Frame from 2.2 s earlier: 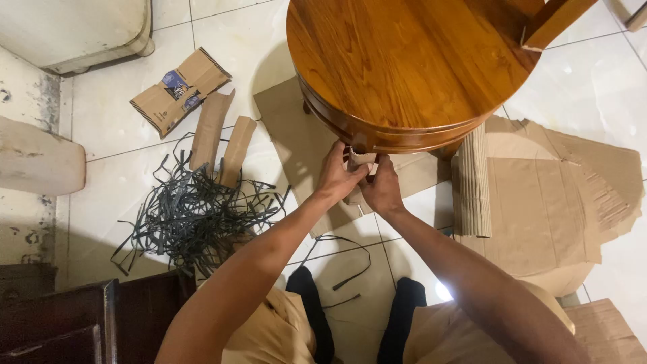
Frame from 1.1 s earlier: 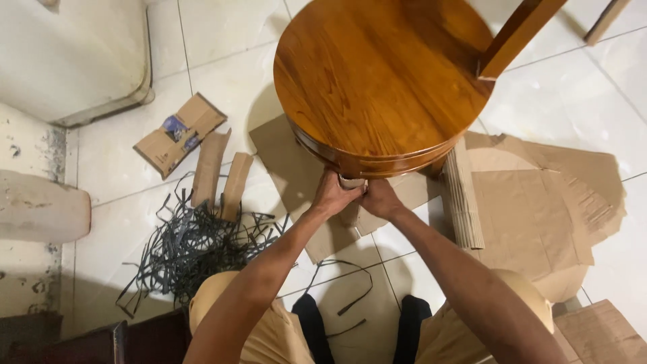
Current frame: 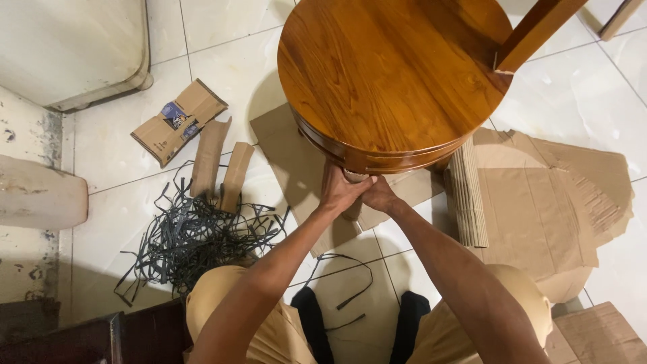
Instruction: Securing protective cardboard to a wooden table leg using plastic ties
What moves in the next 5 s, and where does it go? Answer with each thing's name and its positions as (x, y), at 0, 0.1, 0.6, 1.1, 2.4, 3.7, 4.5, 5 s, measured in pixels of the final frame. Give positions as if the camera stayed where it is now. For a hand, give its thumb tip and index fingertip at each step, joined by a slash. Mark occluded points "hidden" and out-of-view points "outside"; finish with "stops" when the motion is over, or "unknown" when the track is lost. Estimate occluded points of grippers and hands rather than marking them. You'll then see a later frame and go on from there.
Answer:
black plastic tie: (370, 270) (370, 270) (370, 270) (370, 270) (370, 270) (356, 247) (333, 189) (357, 184)
left hand: (370, 179)/(351, 154) (376, 179)/(363, 159) (375, 178)/(360, 158) (372, 185)/(351, 164) (305, 236)/(302, 238) (351, 235)/(360, 240) (332, 192)/(332, 195) (345, 187)/(348, 181)
right hand: (365, 180)/(355, 173) (368, 177)/(357, 170) (342, 205)/(357, 197) (343, 201)/(351, 191) (343, 181)/(354, 160) (333, 180)/(336, 160) (361, 189)/(373, 173) (366, 184)/(364, 201)

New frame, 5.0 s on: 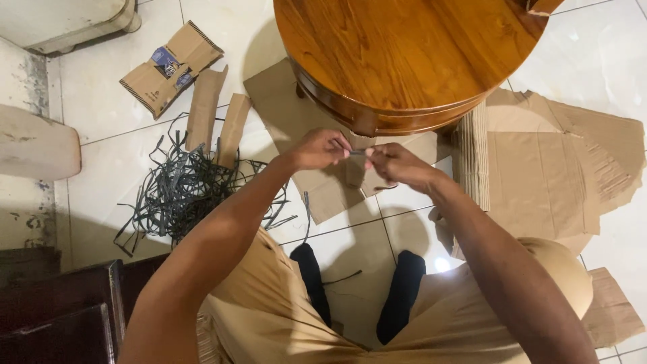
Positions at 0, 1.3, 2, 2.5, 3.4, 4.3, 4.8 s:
black plastic tie: (359, 153) (358, 138) (375, 140) (360, 137) (363, 159) stops
left hand: (345, 155)/(349, 149) (363, 147)/(357, 119) (336, 122)/(332, 133) (342, 155)/(338, 158) (362, 200)/(355, 202) (355, 151)/(350, 157) (364, 153)/(363, 163)
right hand: (368, 153)/(365, 171) (360, 143)/(365, 120) (358, 143)/(363, 116) (381, 156)/(375, 149) (366, 156)/(361, 152) (367, 164)/(359, 165) (367, 159)/(368, 161)

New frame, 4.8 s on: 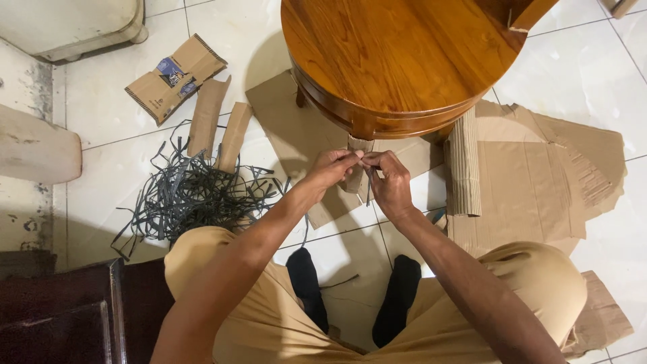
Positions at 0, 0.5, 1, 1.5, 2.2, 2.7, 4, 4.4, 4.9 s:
black plastic tie: (361, 158) (360, 149) (364, 147) (361, 142) (370, 144) (365, 144) (370, 152) stops
left hand: (360, 156)/(359, 166) (342, 143)/(344, 145) (326, 135)/(330, 138) (321, 123)/(326, 129) (359, 149)/(357, 154) (354, 150)/(355, 151) (366, 153)/(360, 150) stops
right hand: (363, 161)/(363, 162) (369, 156)/(374, 159) (389, 150)/(384, 155) (396, 142)/(394, 150) (408, 136)/(410, 138) (373, 145)/(371, 149) (373, 157)/(368, 160) (371, 154)/(364, 158) (374, 149)/(367, 156)

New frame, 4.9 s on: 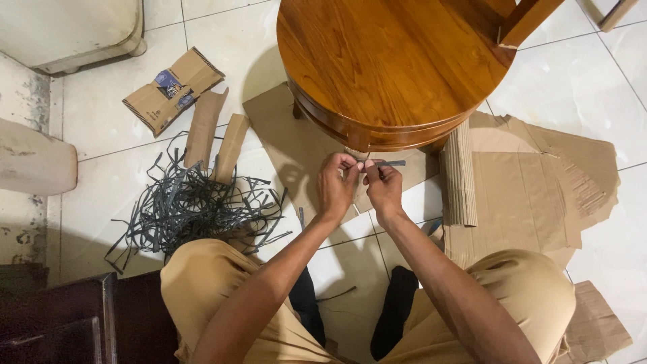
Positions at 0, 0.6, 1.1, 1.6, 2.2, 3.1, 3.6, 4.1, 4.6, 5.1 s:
black plastic tie: (301, 218) (301, 218) (301, 218) (300, 230) (298, 225) (346, 200) (417, 179) (361, 175) (364, 162) (345, 188)
left hand: (361, 166)/(355, 164) (347, 164)/(350, 162) (345, 163)/(338, 158) (302, 234)/(301, 232) (303, 230)/(305, 227) (304, 168)/(279, 163) (281, 134)/(285, 129) (329, 163)/(328, 161) (331, 161)/(329, 163) (346, 176)/(348, 179)
right hand: (370, 162)/(363, 169) (380, 158)/(371, 164) (401, 157)/(397, 158) (414, 169)/(427, 155) (401, 172)/(407, 158) (380, 202)/(369, 214) (414, 173)/(409, 172) (370, 163)/(367, 163) (373, 163)/(372, 171) (363, 191)/(356, 192)

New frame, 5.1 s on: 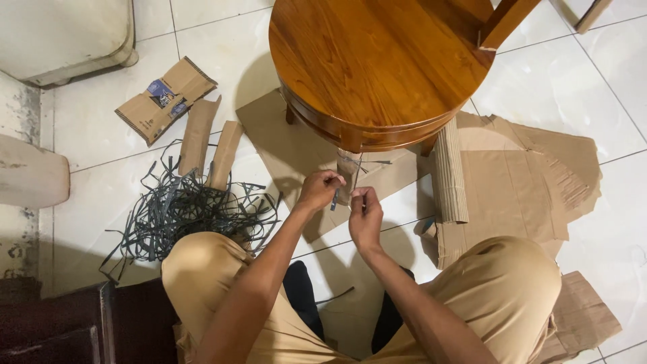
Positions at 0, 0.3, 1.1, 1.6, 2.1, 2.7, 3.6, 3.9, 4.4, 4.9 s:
black plastic tie: (341, 192) (346, 190) (353, 189) (360, 182) (352, 192) (351, 186) (349, 174) (350, 171) (358, 172) (356, 173)
left hand: (342, 181)/(343, 184) (348, 181)/(349, 182) (354, 176)/(350, 179) (356, 178)/(355, 180) (344, 180)/(341, 189) (346, 181)/(343, 189) (320, 164)/(323, 173) (326, 162)/(323, 172) (349, 176)/(347, 177) (345, 178)/(345, 181)
right hand: (358, 194)/(352, 195) (340, 202)/(335, 207) (362, 186)/(356, 188) (374, 179)/(368, 178) (364, 189)/(361, 185) (354, 181)/(351, 179) (387, 166)/(377, 166) (388, 162)/(381, 159) (388, 170)/(384, 169) (357, 182)/(356, 171)

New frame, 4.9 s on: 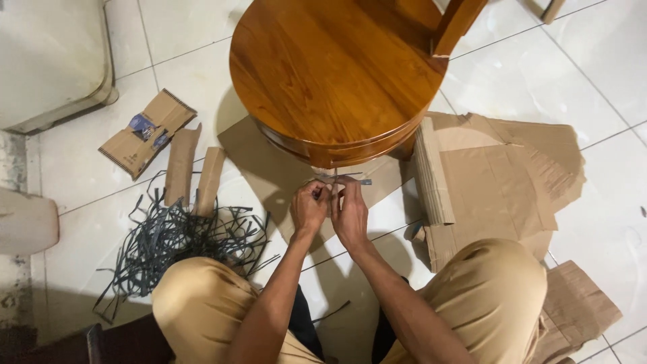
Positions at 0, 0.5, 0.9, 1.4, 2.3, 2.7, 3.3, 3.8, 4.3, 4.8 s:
right hand: (338, 194)/(335, 182) (339, 198)/(335, 197) (332, 202)/(328, 203) (339, 196)/(345, 194) (339, 196)/(337, 194) (338, 190)/(339, 189) (339, 191)/(338, 190) (337, 197)/(333, 189) (342, 188)/(338, 193) (343, 187)/(340, 190)

